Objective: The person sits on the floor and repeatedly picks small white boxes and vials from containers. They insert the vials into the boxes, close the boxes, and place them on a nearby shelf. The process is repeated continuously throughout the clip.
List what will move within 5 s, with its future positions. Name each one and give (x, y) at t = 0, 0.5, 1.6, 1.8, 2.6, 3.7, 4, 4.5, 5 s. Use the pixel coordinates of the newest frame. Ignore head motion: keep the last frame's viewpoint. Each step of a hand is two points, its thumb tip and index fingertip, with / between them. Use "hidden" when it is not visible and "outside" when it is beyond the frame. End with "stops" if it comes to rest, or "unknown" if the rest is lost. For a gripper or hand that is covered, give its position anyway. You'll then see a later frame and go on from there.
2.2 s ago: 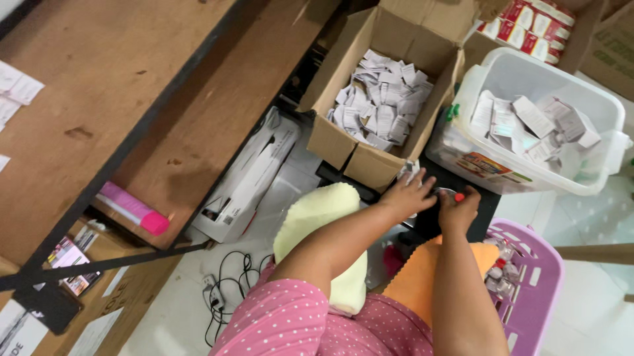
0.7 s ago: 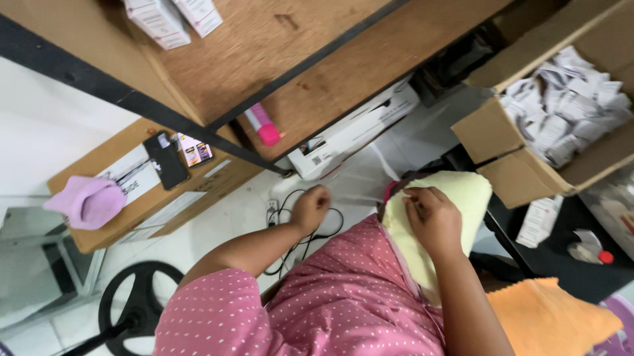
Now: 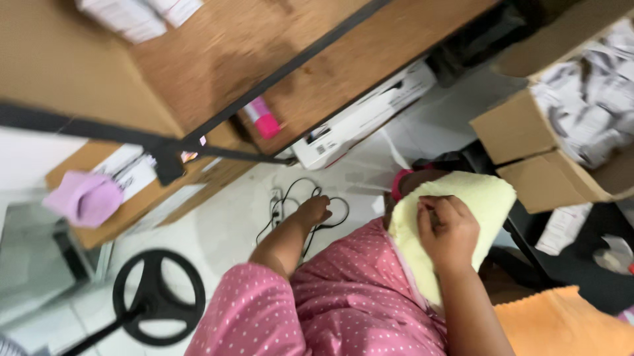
small white medicine box: (563, 228) (563, 228) (563, 228) (563, 228) (563, 228) (563, 228) (563, 228) (568, 210) (577, 295)
left hand: (332, 215)/(330, 204) (334, 201)/(331, 196) (195, 132)/(179, 126) (201, 107)/(187, 101) (208, 98)/(199, 99) (323, 198)/(324, 194) (434, 199)/(437, 188) (546, 233)/(549, 224) (566, 324)/(587, 266)
right hand: (422, 205)/(424, 204) (422, 207)/(425, 205) (432, 210)/(433, 210) (431, 209)/(432, 208) (425, 207)/(427, 206) (427, 205)/(429, 200) (470, 222)/(479, 214) (533, 223)/(596, 220) (521, 304)/(588, 310)

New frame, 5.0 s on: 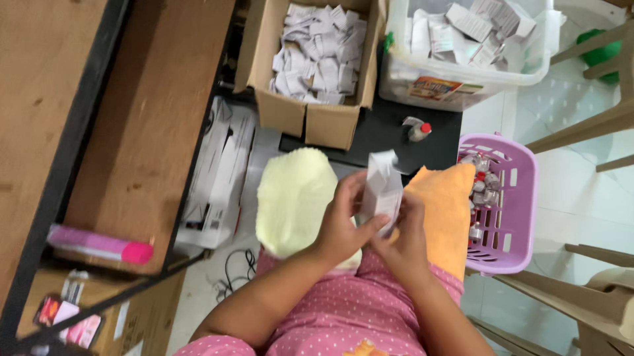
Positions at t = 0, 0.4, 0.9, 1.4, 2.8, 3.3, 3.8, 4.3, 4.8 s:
small white medicine box: (381, 193) (350, 250) (344, 261) (363, 249) (386, 139) (386, 137) (388, 139) (390, 141) (393, 142)
red-capped glass vial with folded leaflet: (418, 132) (418, 132) (418, 132) (418, 132) (418, 132) (412, 136) (386, 153) (395, 140) (396, 144)
left hand: (385, 220)/(363, 173) (352, 279)/(350, 251) (356, 285)/(339, 239) (356, 235)/(349, 205) (380, 147)/(373, 134) (386, 150)/(377, 134) (390, 154)/(384, 140) (391, 155)/(382, 147) (389, 158)/(381, 147)
right hand: (367, 228)/(397, 194) (383, 272)/(371, 251) (369, 260)/(363, 250) (370, 226)/(371, 206) (390, 145)/(402, 132) (403, 143)/(419, 128) (386, 165)/(388, 144) (396, 150)/(399, 132) (385, 154)/(401, 142)

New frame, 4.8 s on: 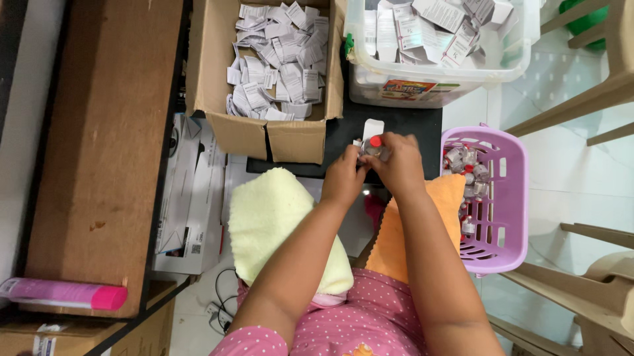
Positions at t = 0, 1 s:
left hand: (368, 161)/(358, 151) (370, 163)/(359, 136)
right hand: (363, 159)/(379, 144) (386, 144)/(395, 135)

